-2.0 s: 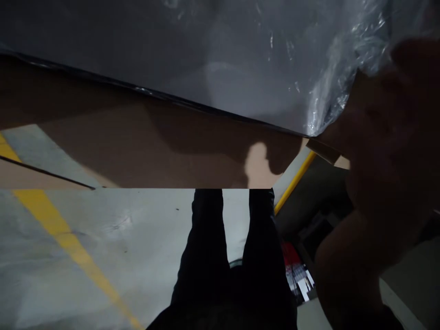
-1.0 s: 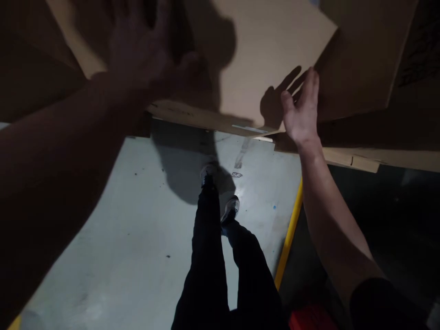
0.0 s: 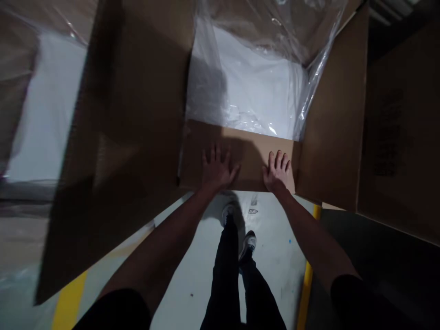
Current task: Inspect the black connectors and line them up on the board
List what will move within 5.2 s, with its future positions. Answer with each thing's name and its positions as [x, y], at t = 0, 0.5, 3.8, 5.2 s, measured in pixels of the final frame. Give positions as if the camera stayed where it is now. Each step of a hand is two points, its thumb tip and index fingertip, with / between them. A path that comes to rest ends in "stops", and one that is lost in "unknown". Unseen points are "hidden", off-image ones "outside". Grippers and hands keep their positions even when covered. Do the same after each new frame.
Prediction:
clear plastic liner bag with white contents: [251, 78] [251, 78] [246, 106] [238, 102]
left hand: [238, 165]/[229, 146] [224, 172]/[222, 148] [236, 102]/[233, 109] [258, 136]/[254, 121]
right hand: [264, 167]/[271, 153] [271, 199]/[273, 180] [262, 103]/[264, 102] [283, 48]/[287, 63]

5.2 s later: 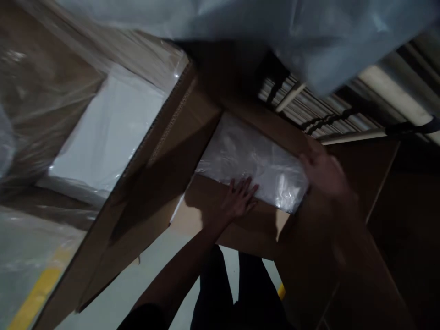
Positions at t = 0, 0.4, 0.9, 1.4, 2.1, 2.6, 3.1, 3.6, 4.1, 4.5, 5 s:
brown cardboard box: [247, 179] [246, 183] [242, 179] [245, 178] [262, 176] [261, 167] [261, 167] [260, 168] [250, 176] [250, 176] [252, 180]
clear plastic liner bag with white contents: [253, 163] [253, 163] [253, 163] [253, 163] [253, 163] [263, 160] [259, 165] [258, 166] [256, 191] stops
left hand: [256, 201]/[258, 184] [255, 205]/[255, 187] [259, 188]/[256, 168] [259, 188]/[255, 168] [248, 197]/[245, 172] [254, 170]/[255, 149] [252, 173]/[253, 153] [252, 172]/[253, 152] [241, 176]/[240, 161] [262, 164]/[261, 145] [257, 166]/[259, 146]
right hand: [300, 150]/[302, 158] [274, 160]/[277, 163] [271, 161]/[274, 164] [270, 161]/[272, 163] [328, 171]/[327, 164] [263, 189]/[270, 172] [262, 191]/[268, 176] [314, 135]/[311, 139] [275, 173]/[283, 160] [273, 172]/[281, 160] [253, 243]/[262, 225]

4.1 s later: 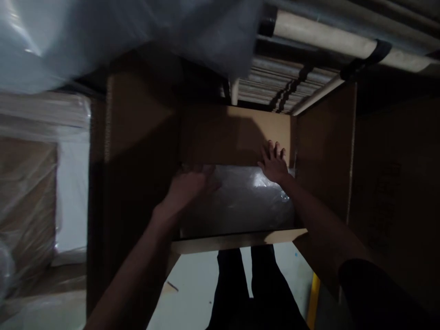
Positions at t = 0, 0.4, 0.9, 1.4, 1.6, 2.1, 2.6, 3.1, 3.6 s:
brown cardboard box: [237, 174] [237, 175] [237, 178] [236, 176] [236, 179] [233, 176] [235, 178] [231, 175] [240, 185]
left hand: [220, 181]/[216, 166] [241, 160]/[233, 141] [239, 163]/[232, 143] [241, 164]/[231, 145] [247, 182]/[235, 160] [244, 183]/[233, 164] [243, 183]/[233, 163] [244, 183]/[236, 167] [139, 253]/[90, 225]
right hand: [259, 162]/[262, 146] [257, 161]/[261, 147] [256, 237]/[258, 218] [244, 203]/[248, 190] [244, 203]/[248, 190] [280, 249]/[278, 231] [276, 200]/[283, 188] [262, 198]/[272, 186] [264, 197]/[273, 186]

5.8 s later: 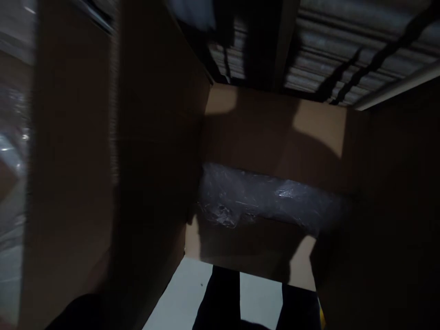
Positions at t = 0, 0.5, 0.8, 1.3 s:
brown cardboard box: hidden [265, 192] [268, 187] [271, 172]

